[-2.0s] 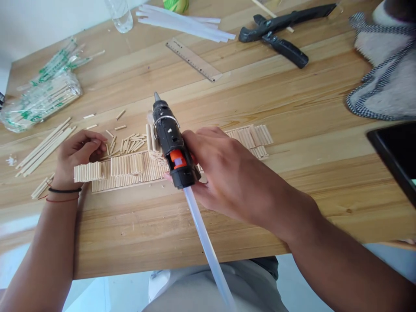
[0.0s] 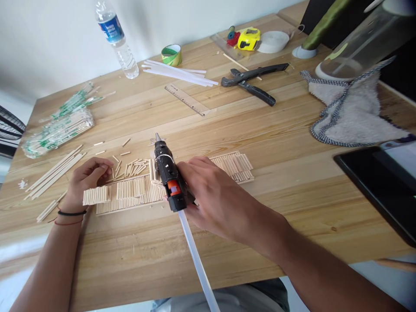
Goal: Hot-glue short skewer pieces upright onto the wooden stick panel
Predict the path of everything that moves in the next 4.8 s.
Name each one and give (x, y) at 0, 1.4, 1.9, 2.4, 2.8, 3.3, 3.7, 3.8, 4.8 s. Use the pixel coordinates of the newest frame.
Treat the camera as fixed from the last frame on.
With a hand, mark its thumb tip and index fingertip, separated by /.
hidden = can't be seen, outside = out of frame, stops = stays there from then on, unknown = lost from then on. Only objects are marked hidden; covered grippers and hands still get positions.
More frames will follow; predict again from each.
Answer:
black hot glue gun: (170, 177) (169, 174) (170, 174) (170, 173) (170, 171) (169, 170) (169, 169) (170, 169) (169, 165)
right hand: (172, 195)/(173, 192) (179, 194)/(176, 193) (177, 195)/(176, 192) (179, 195)/(176, 191) (177, 195)/(175, 190) (174, 196)/(179, 191) (172, 196)/(182, 192) stops

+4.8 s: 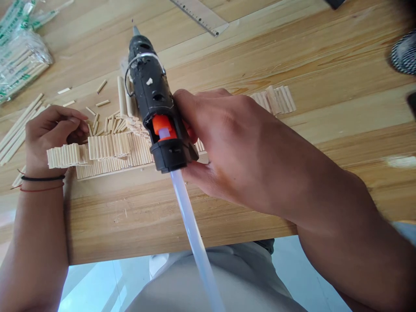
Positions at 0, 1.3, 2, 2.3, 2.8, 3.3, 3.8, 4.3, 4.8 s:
black hot glue gun: (155, 104) (154, 126) stops
left hand: (80, 124)/(83, 118) (71, 115)/(78, 124) stops
right hand: (161, 155)/(177, 144) (165, 153)/(158, 146) stops

